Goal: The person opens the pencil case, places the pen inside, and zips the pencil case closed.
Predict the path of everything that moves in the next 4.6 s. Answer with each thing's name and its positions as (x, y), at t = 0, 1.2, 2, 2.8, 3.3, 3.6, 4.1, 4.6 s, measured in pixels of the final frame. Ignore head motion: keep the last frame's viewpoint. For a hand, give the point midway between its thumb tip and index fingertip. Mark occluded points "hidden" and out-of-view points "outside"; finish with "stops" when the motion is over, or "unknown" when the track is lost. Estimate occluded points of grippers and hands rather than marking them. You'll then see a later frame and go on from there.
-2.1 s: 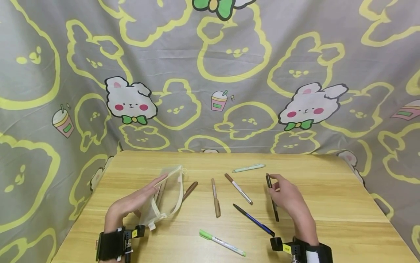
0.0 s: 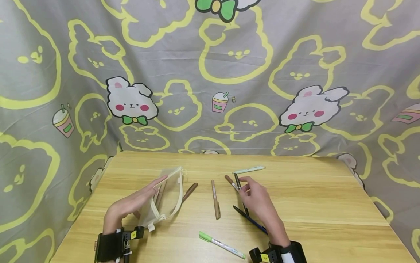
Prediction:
black pen: (242, 195) (231, 196) (210, 198) (188, 196) (174, 197) (166, 197) stops
right hand: (244, 186) (234, 189) (212, 192) (192, 191) (177, 191) (172, 191) (185, 186) (194, 194)

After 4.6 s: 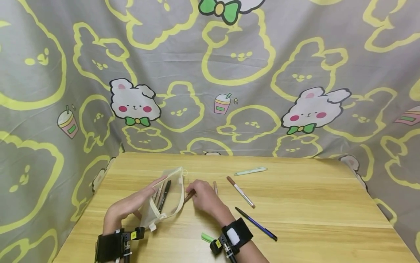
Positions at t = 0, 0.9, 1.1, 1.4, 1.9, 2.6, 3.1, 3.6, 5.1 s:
dark brown pen: (186, 198) (203, 191) (210, 187) (212, 188) (213, 185) (207, 189) (203, 194) (193, 199) (162, 198)
right hand: (196, 195) (214, 189) (220, 188) (220, 189) (219, 189) (211, 190) (205, 194) (195, 197) (206, 191)

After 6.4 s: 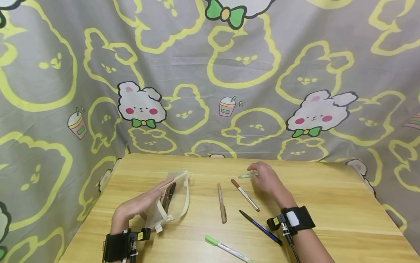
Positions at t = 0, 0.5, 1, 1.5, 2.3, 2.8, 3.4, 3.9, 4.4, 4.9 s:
pale mint green pen: (253, 175) (253, 175) (255, 173) (256, 174) (250, 180) (240, 182) (232, 188) (222, 192) (217, 194) (207, 201)
right hand: (255, 173) (257, 177) (260, 174) (260, 174) (252, 178) (243, 181) (235, 185) (224, 190) (220, 191) (208, 196)

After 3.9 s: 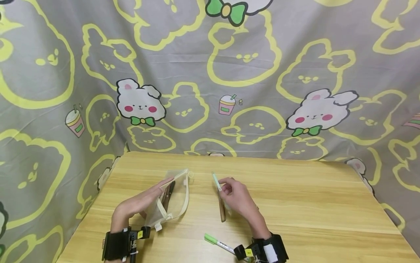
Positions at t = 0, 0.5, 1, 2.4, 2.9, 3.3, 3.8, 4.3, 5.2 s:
pale mint green pen: (221, 191) (217, 192) (206, 200) hidden hidden hidden hidden hidden hidden
right hand: (223, 189) (220, 190) (208, 195) (190, 189) (223, 188) (245, 184) (254, 184) (249, 191) (247, 191)

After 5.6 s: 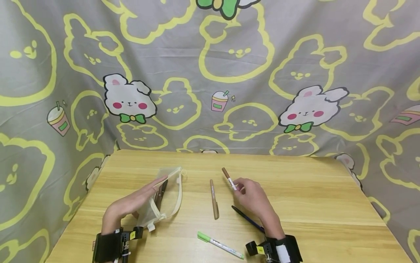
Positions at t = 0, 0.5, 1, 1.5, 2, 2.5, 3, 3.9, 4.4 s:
white marker with brown cap: (234, 187) (219, 190) (206, 195) (201, 198) (190, 195) (174, 195) hidden hidden hidden
right hand: (238, 188) (223, 192) (209, 198) (204, 199) (195, 198) (178, 195) (172, 197) (235, 189) (251, 210)

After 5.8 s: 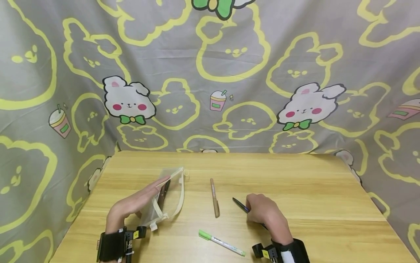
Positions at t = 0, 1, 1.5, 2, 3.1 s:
blue and black pen: (251, 215) (237, 201) (226, 199) (217, 201) (169, 196)
right hand: (255, 214) (239, 200) (229, 199) (220, 200) (179, 193)

